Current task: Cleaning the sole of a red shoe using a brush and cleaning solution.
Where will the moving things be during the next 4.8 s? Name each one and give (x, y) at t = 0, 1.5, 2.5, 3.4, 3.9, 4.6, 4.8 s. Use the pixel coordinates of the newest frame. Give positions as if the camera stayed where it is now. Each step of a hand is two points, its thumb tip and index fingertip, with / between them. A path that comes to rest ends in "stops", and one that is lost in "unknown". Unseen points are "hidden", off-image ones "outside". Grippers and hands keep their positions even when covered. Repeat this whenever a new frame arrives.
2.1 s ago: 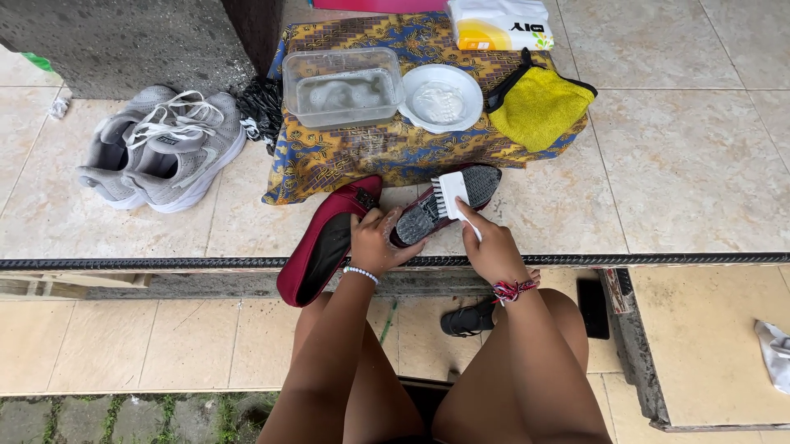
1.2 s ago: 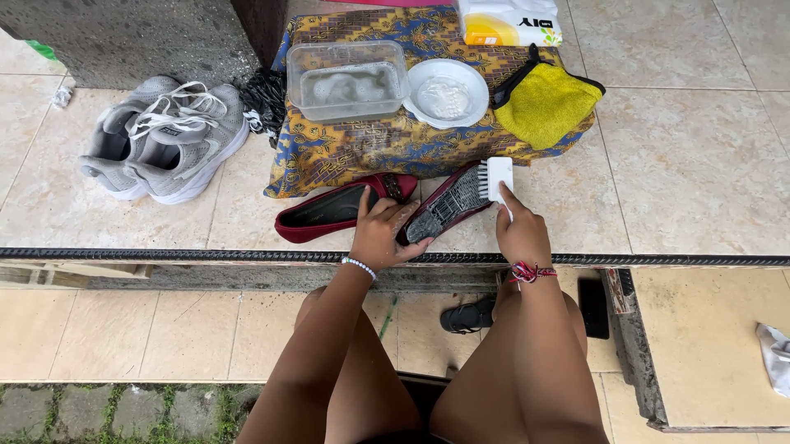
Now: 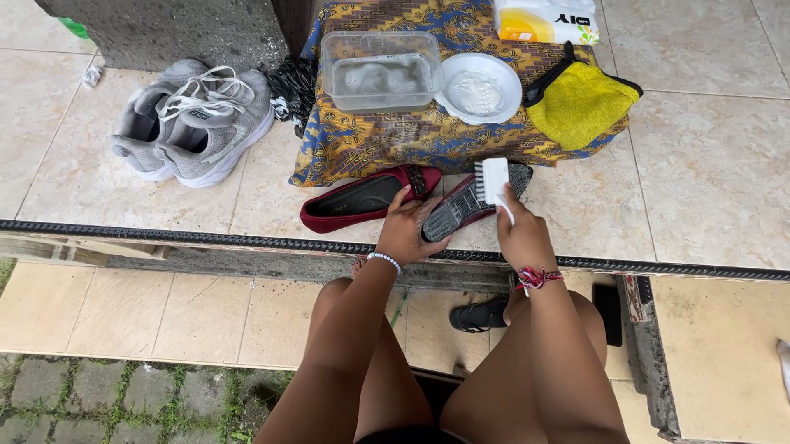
white scrub brush: (496, 187) (449, 236) (464, 217) (470, 215) (511, 191) (539, 185) (522, 189)
right hand: (503, 212)/(504, 188) (470, 262)/(457, 233) (480, 246)/(467, 216) (487, 242)/(474, 219) (514, 220)/(513, 192) (541, 205)/(539, 187) (522, 216)/(524, 189)

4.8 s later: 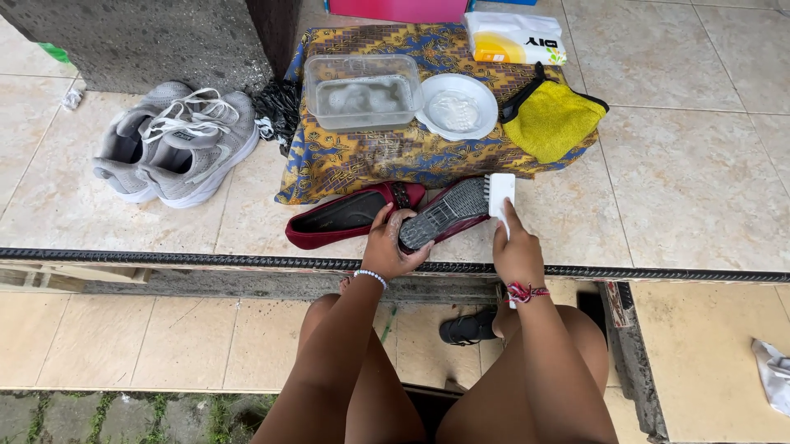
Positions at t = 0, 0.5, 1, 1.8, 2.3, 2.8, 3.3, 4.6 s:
white scrub brush: (502, 201) (455, 223) (467, 224) (519, 192) (438, 238) (517, 193) (435, 233) (489, 211)
left hand: (426, 247)/(414, 219) (421, 233)/(408, 211) (423, 237)/(409, 215) (429, 248)/(425, 222) (430, 249)/(421, 228) (427, 243)/(437, 221) (427, 242)/(414, 233) (406, 229)/(415, 227)
right hand: (503, 228)/(504, 202) (473, 249)/(460, 224) (473, 254)/(471, 224) (521, 212)/(519, 196) (452, 265)/(442, 236) (519, 219)/(521, 195) (453, 263)/(441, 230) (490, 240)/(496, 214)

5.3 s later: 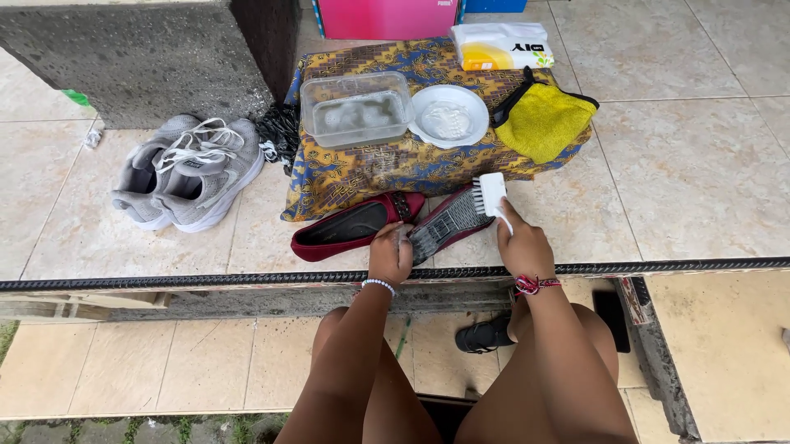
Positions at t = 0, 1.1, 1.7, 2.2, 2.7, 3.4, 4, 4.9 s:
white scrub brush: (495, 200) (505, 199) (434, 251) (436, 247) (460, 219) (449, 233) (439, 246) (488, 206)
left hand: (403, 240)/(413, 231) (400, 237)/(420, 220) (408, 240)/(415, 249) (430, 266)/(419, 240) (427, 267)/(424, 223) (426, 259)/(424, 217) (423, 262)/(418, 220) (425, 262)/(416, 225)
right hand: (502, 223)/(501, 202) (510, 223)/(507, 198) (451, 282)/(441, 250) (449, 277)/(438, 246) (473, 247)/(464, 220) (467, 259)/(452, 232) (458, 272)/(445, 244) (495, 231)/(493, 209)

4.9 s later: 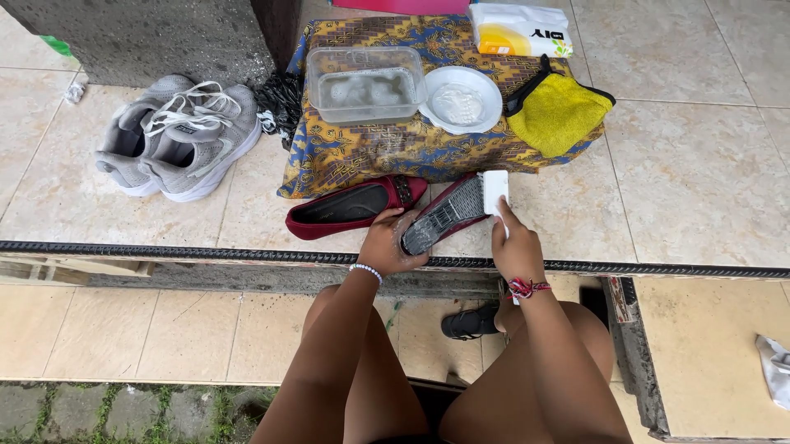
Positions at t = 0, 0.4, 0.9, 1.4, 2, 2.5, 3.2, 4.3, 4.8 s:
white scrub brush: (496, 199) (459, 223) (511, 190) (430, 240) (510, 195) (502, 206) (456, 214) (525, 193) (441, 232)
right hand: (501, 224)/(500, 201) (474, 253)/(465, 222) (513, 210)/(511, 194) (449, 271)/(437, 239) (516, 216)/(512, 198) (504, 233)/(507, 208) (470, 240)/(460, 216) (527, 214)/(529, 197) (463, 255)/(451, 232)

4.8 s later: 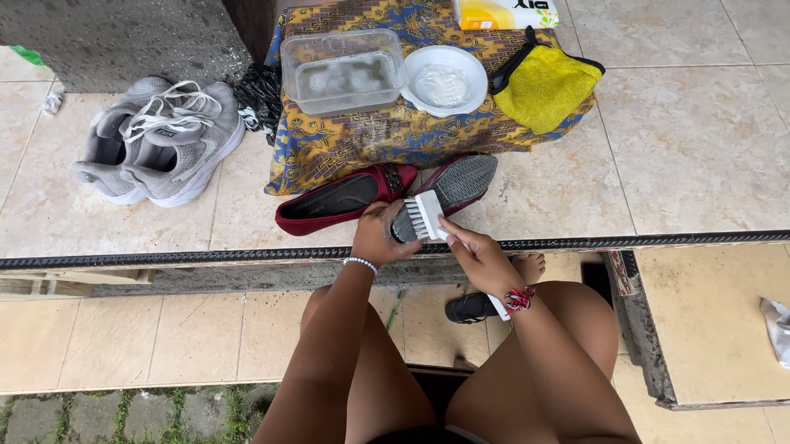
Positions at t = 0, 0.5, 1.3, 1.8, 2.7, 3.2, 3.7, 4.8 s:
white scrub brush: (433, 220) (507, 171) (459, 193) (476, 211) (403, 227) (503, 183) (404, 232) (434, 220)
left hand: (423, 238)/(405, 203) (425, 238)/(408, 203) (424, 235)/(406, 203) (423, 235)/(406, 201) (420, 244)/(402, 223) (421, 237)/(407, 204) (420, 238)/(408, 210) (423, 233)/(406, 201)
right hand: (456, 241)/(443, 218) (512, 193)/(510, 176) (467, 222)/(462, 196) (488, 239)/(482, 215) (431, 255)/(411, 230) (507, 206)/(508, 185) (427, 259)/(411, 231) (449, 250)/(437, 221)

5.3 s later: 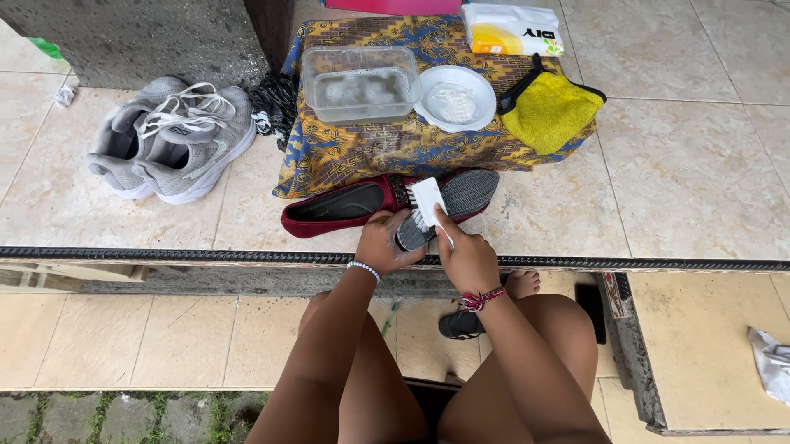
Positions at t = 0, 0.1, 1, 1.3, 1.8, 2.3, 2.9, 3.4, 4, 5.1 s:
white scrub brush: (432, 206) (431, 205) (483, 194) (427, 221) (481, 189) (404, 246) (494, 196) (425, 233) (498, 183) (408, 239)
right hand: (442, 235)/(434, 208) (440, 233)/(432, 205) (488, 226)/(484, 198) (443, 252)/(422, 228) (495, 214)/(487, 192) (432, 273)/(413, 248) (498, 224)/(499, 201) (450, 259)/(434, 232) (503, 206)/(500, 186) (431, 264)/(413, 235)

